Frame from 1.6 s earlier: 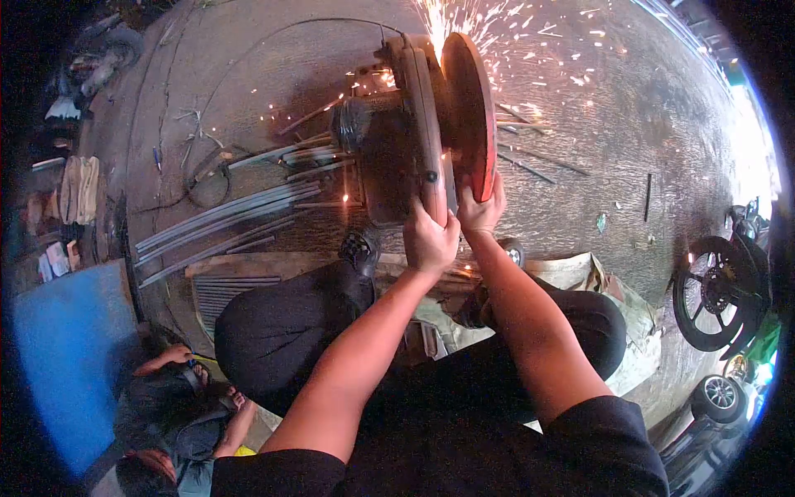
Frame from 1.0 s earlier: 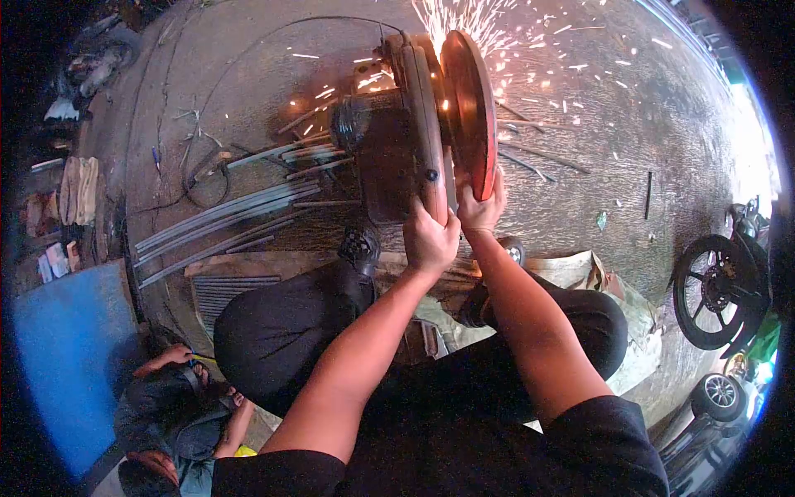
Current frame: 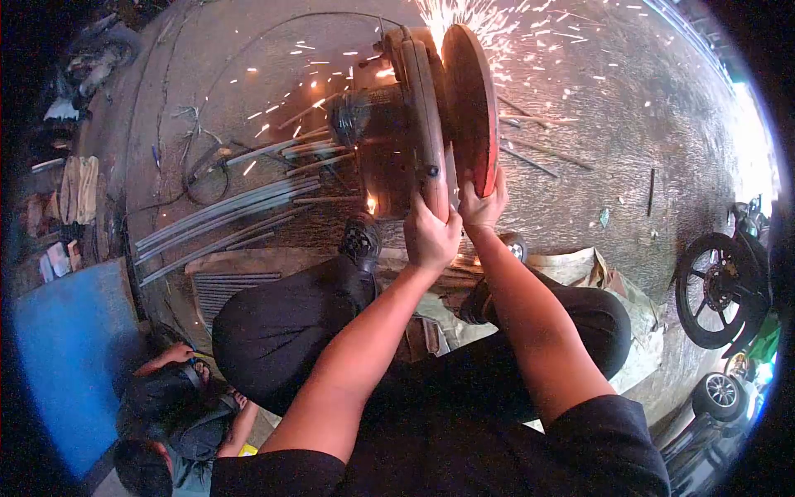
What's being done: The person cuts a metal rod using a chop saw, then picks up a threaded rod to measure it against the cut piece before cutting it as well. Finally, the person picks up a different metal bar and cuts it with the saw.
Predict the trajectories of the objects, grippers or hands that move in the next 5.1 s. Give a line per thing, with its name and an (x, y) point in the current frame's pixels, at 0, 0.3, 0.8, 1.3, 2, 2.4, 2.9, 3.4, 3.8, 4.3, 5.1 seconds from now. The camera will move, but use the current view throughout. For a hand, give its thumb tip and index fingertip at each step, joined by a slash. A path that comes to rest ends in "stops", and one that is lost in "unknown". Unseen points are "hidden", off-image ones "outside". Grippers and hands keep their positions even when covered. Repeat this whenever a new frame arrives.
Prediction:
chop saw with red blade guard: (430, 117) (430, 116) (430, 117) (430, 117) (430, 103) (431, 80) (420, 84) (412, 100) stops
short ribbed steel rod: (540, 152) (540, 152) (540, 152) (540, 152) (540, 152) (530, 127) (567, 138) (358, 225) (237, 314) (203, 251) (214, 255)
left hand: (450, 206)/(424, 187) (451, 205)/(421, 180) (450, 207)/(420, 182) (452, 208)/(416, 178) (454, 154)/(408, 106) (463, 131)/(408, 73) (457, 130)/(390, 69) (440, 248)/(459, 216) (268, 220)/(301, 205) (138, 238)/(189, 180) (167, 225)/(204, 181)
right hand: (468, 179)/(485, 160) (467, 179)/(484, 161) (467, 181)/(485, 161) (464, 182)/(483, 164) (554, 114)/(528, 115) (530, 127)/(527, 124) (559, 131)/(557, 126) (491, 216)/(448, 181) (359, 283)/(307, 264) (410, 192)/(410, 119) (458, 141)/(432, 187)

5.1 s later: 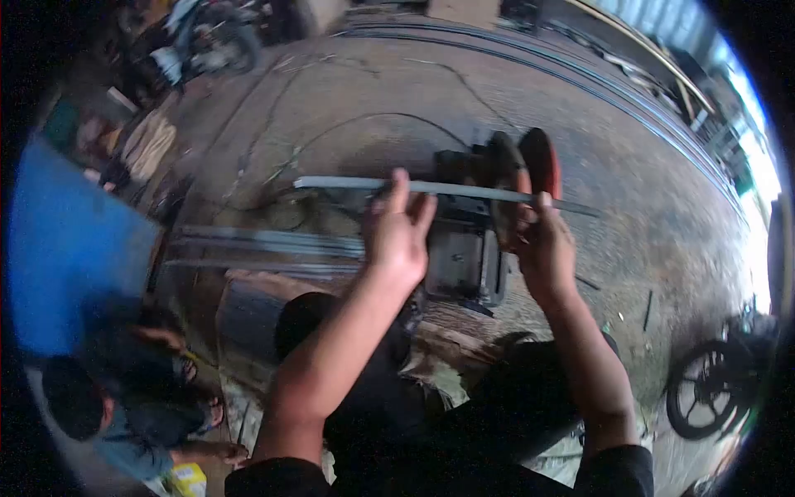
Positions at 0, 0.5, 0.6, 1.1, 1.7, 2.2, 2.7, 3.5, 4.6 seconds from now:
short ribbed steel rod: (460, 191) (427, 194) (436, 192) (428, 193) stops
right hand: (547, 196)/(532, 214) (545, 190)/(527, 209) (549, 191)/(530, 206) (543, 200)/(526, 204) (543, 200)/(535, 201) (541, 201)/(531, 203) (537, 203)/(524, 206) (548, 197)/(531, 193) (544, 194)/(521, 203)

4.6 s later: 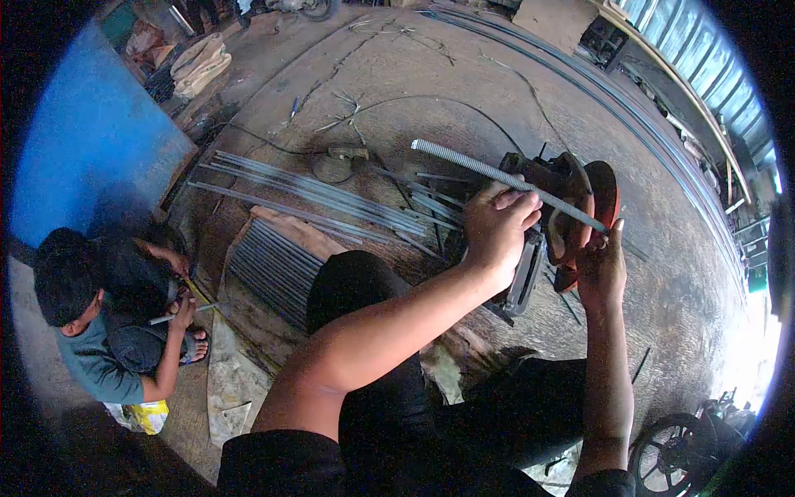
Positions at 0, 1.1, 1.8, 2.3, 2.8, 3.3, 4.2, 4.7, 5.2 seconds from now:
right hand: (616, 225)/(594, 226) (608, 226)/(601, 227) (607, 230)/(602, 227) (602, 231)/(590, 227) (603, 230)/(597, 232) (584, 238)/(586, 239) (605, 233)/(598, 224) (611, 227)/(601, 225) (614, 229)/(603, 223)

